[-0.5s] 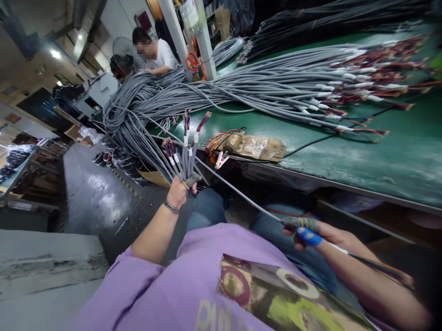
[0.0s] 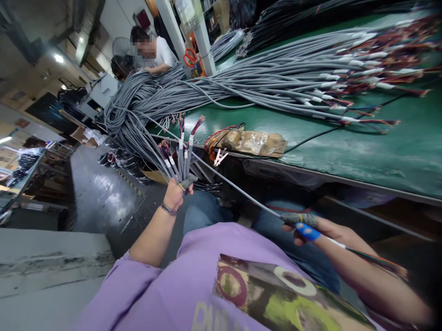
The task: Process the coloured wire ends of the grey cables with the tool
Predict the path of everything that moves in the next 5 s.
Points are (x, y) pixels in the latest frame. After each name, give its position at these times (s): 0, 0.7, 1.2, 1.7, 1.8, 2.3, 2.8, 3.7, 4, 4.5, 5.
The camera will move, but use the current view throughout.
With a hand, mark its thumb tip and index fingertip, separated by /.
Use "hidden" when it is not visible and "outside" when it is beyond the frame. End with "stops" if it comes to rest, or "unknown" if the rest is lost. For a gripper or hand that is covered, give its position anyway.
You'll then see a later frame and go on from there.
bunch of grey cables with coloured wire ends: (180, 169) (185, 167) (188, 167) (190, 164) (190, 166) (187, 165) (188, 167) (194, 165) (193, 167) (196, 165) (200, 164)
single grey cable: (245, 195) (249, 197) (248, 200) (252, 197) (252, 197) (248, 195) (246, 197) (254, 199) stops
left hand: (194, 179)/(192, 182) (200, 176)/(195, 184) (202, 177)/(197, 185) (205, 174)/(199, 184) (205, 175)/(199, 184) (202, 174)/(198, 180) (201, 177)/(196, 184) (208, 175)/(202, 182) (206, 177)/(201, 184) (209, 176)/(203, 182) (211, 174)/(206, 181)
right hand: (294, 222)/(282, 225) (296, 223)/(284, 228) (292, 222)/(277, 225) (301, 223)/(283, 225) (303, 223)/(284, 224) (298, 218)/(280, 218) (289, 217)/(275, 216) (299, 222)/(283, 223) stops

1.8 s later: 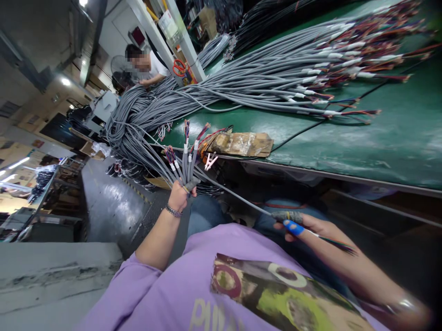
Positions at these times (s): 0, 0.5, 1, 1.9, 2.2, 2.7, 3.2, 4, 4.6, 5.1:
bunch of grey cables with coloured wire ends: (183, 172) (181, 171) (182, 173) (187, 171) (186, 173) (190, 171) (193, 169) (218, 208) (193, 192) (196, 203)
left hand: (198, 179)/(194, 189) (195, 179)/(193, 185) (195, 182)/(192, 189) (201, 179)/(197, 186) (200, 181)/(196, 189) (203, 180)/(198, 187) (204, 178)/(201, 186) (221, 211)/(223, 209) (199, 197)/(204, 209) (196, 207)/(207, 213)
right hand: (289, 221)/(276, 223) (285, 217)/(272, 217) (279, 216)/(268, 215) (288, 220)/(276, 222) stops

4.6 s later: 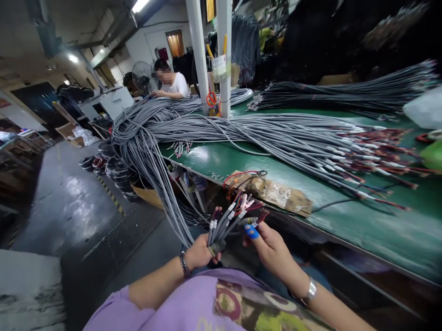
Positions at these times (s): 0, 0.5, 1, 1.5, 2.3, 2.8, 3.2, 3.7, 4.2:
bunch of grey cables with coloured wire ends: (218, 232) (225, 249) (241, 245) (221, 236) (232, 230) (219, 220) (218, 218) (222, 225) (221, 225)
left hand: (226, 241)/(221, 253) (224, 255)/(227, 261) (253, 256)/(264, 258) (232, 237)/(235, 246) (248, 237)/(238, 242) (238, 222)/(236, 236) (237, 221)/(233, 234) (242, 231)/(236, 242) (240, 233)/(235, 243)
right hand: (245, 227)/(242, 233) (240, 235)/(242, 246) (251, 246)/(254, 259) (247, 236)/(241, 238) (247, 235)/(247, 239) (241, 224)/(245, 233) (243, 227)/(242, 235) (240, 228)/(240, 232) (255, 221)/(255, 226)

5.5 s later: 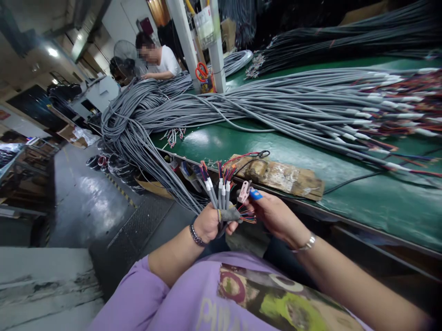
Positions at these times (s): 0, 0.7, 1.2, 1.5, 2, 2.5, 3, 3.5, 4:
bunch of grey cables with coloured wire ends: (221, 201) (222, 197) (221, 197) (223, 196) (221, 200) (219, 213) (216, 205) (220, 200) (220, 201)
left hand: (239, 212)/(236, 219) (239, 210)/(235, 215) (238, 210)/(235, 214) (238, 210)/(238, 211) (237, 213)/(234, 218) (240, 218)/(235, 232) (237, 212)/(232, 222) (239, 209)/(236, 215) (240, 211)/(236, 217)
right hand: (251, 190)/(245, 200) (250, 184)/(244, 195) (255, 185)/(246, 197) (253, 181)/(242, 193) (258, 182)/(242, 196) (237, 215)/(239, 219) (255, 192)/(244, 201) (254, 187)/(238, 198) (252, 184)/(239, 191)

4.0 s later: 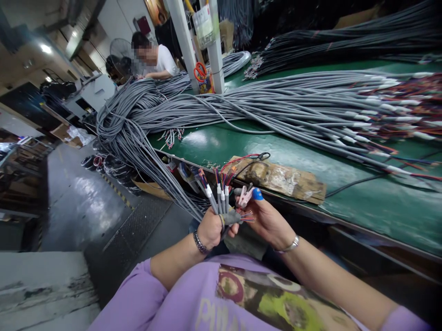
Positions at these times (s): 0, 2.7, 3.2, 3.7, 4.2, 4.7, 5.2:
bunch of grey cables with coloured wire ends: (220, 204) (217, 210) (218, 219) (222, 218) (220, 218) (216, 208) (220, 205)
left hand: (241, 215)/(236, 221) (239, 213)/(237, 224) (238, 222)/(236, 233) (242, 225)/(239, 236) (242, 223)/(240, 235) (239, 215)/(236, 225) (242, 212)/(238, 221)
right hand: (253, 187)/(240, 194) (254, 189)/(237, 195) (240, 214)/(240, 218) (248, 217)/(248, 222) (239, 218)/(245, 226) (256, 191)/(245, 202) (256, 187)/(238, 193)

